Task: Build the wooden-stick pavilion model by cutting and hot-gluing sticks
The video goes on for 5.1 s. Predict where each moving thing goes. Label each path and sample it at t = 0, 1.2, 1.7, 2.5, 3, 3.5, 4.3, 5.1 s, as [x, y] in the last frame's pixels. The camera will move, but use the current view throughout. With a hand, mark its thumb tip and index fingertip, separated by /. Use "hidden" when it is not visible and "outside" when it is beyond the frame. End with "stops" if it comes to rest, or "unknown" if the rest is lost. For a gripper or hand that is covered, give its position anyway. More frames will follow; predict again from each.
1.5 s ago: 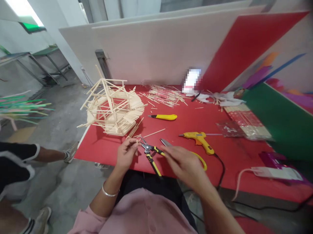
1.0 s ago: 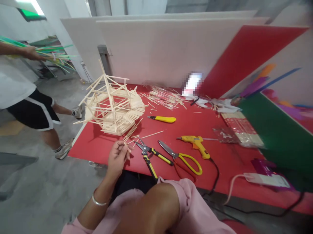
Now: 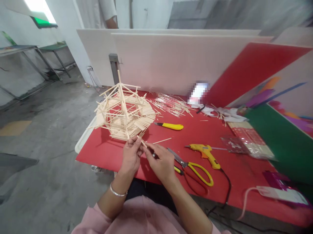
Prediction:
yellow hot glue gun: [204, 150] [204, 150] [203, 149] [197, 130] [155, 117] [153, 119] [153, 119] [158, 122]
short wooden stick: [142, 142] [138, 133] [142, 142] [141, 137] [137, 130] [136, 130] stops
left hand: [142, 138]/[137, 139] [138, 128]/[136, 130] [145, 144]/[141, 142] [146, 140]/[142, 141] [140, 132]/[140, 136] [139, 130]/[140, 134] stops
right hand: [146, 148]/[143, 145] [140, 133]/[139, 135] [210, 154]/[208, 144] [185, 144]/[193, 141] [154, 122]/[163, 118] [154, 123]/[159, 117] [157, 123]/[159, 118] [161, 126]/[165, 123]

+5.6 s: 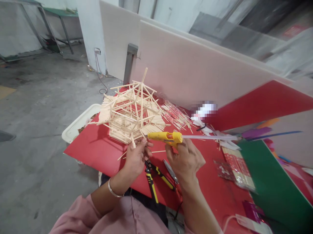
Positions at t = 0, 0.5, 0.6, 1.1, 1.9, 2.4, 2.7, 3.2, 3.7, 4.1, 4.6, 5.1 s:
yellow hot glue gun: [169, 137] [177, 137] [178, 138] [192, 147] [196, 164] [195, 167] stops
left hand: [148, 137]/[146, 141] [149, 137]/[147, 140] [148, 136]/[147, 140] [146, 135]/[145, 145] [143, 140]/[140, 143] [144, 138]/[141, 142] [143, 136]/[142, 144] [144, 133]/[143, 141] [144, 133]/[143, 141] [144, 133]/[143, 141] [138, 143]/[140, 145] [142, 152]/[139, 152]
right hand: [171, 142]/[174, 139] [173, 141]/[181, 146] [174, 142]/[182, 148] [184, 150]/[193, 160] [194, 167]/[194, 168] [173, 161]/[173, 158] [155, 155]/[152, 154] [151, 142]/[149, 143] [151, 142]/[148, 142] [151, 141]/[148, 142] [156, 155]/[155, 156] [149, 142]/[148, 135]

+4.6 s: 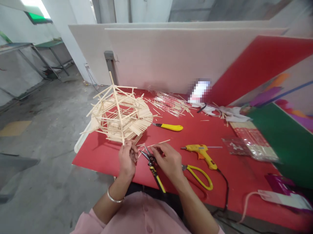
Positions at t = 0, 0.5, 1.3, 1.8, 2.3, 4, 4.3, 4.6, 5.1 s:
long wooden stick: hidden hidden hidden hidden hidden hidden [141, 136] [150, 147] [159, 158]
left hand: [131, 141]/[134, 142] [135, 147]/[135, 148] [146, 163]/[145, 166] [138, 155]/[140, 158] [137, 154]/[138, 152] [141, 150]/[145, 149] [138, 156]/[141, 157] [148, 161]/[149, 163] [144, 145]/[146, 145]
right hand: [152, 148]/[152, 149] [141, 137]/[141, 131] [148, 157]/[146, 156] [158, 150]/[154, 146] [158, 140]/[156, 140] [151, 131]/[147, 130] [151, 129]/[149, 131] [177, 138]/[176, 139] [175, 171]/[172, 167]

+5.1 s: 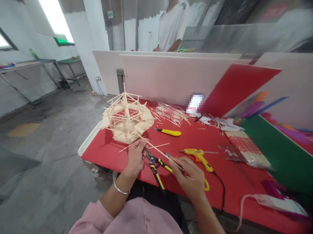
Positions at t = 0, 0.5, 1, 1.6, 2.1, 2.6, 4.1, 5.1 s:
long wooden stick: [159, 151] [152, 146] [150, 142] [145, 137] [142, 134] [142, 135] [151, 150] [153, 141]
left hand: [147, 139]/[148, 141] [140, 132]/[138, 138] [140, 131]/[138, 137] [139, 130]/[136, 135] [139, 130]/[136, 135] [139, 130]/[137, 135] [150, 153]/[152, 148] [140, 149]/[142, 152]
right hand: [172, 162]/[170, 159] [159, 155]/[156, 152] [157, 150]/[155, 147] [149, 141]/[147, 139] [143, 135]/[145, 137] [143, 136]/[145, 138] [155, 151]/[158, 155] [162, 184]/[162, 161]

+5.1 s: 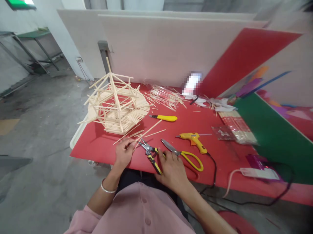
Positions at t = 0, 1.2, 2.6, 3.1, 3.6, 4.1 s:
black and yellow cutting pliers: [150, 151] [157, 156] [154, 157] [153, 156] [155, 159] [154, 151]
long wooden stick: [149, 131] [165, 136] [163, 137] [162, 135] [151, 131] [151, 131]
left hand: [135, 141]/[137, 143] [147, 145]/[150, 150] [144, 145]/[146, 152] [141, 144]/[147, 147] [142, 141]/[145, 145] [138, 140]/[138, 141]
right hand: [159, 171]/[159, 149] [165, 178]/[161, 152] [160, 180]/[154, 153] [158, 179]/[152, 153] [163, 188]/[152, 169] [164, 163]/[153, 161]

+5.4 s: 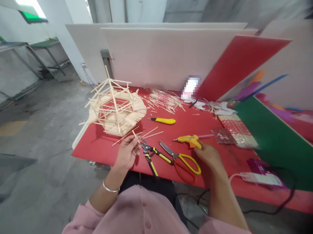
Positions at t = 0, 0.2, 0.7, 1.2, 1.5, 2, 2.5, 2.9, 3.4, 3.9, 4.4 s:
yellow hot glue gun: [191, 140] [195, 132] [144, 115] [138, 112] [137, 113] [136, 113] [136, 113] [136, 113] [137, 113] [142, 117] [142, 118]
short cut wooden stick piece: [135, 135] [130, 132] [126, 125] [126, 124] stops
left hand: [138, 138]/[137, 138] [132, 134]/[133, 135] [130, 128]/[129, 131] [129, 124]/[131, 129] stops
right hand: [196, 148]/[195, 145] [193, 144]/[193, 142] [144, 123]/[157, 116] [142, 120]/[151, 115] [142, 120]/[149, 116] [142, 121]/[148, 116] [143, 122]/[148, 116] [143, 122]/[148, 117] [144, 122]/[149, 117] [149, 127]/[154, 120] [149, 126]/[153, 121]

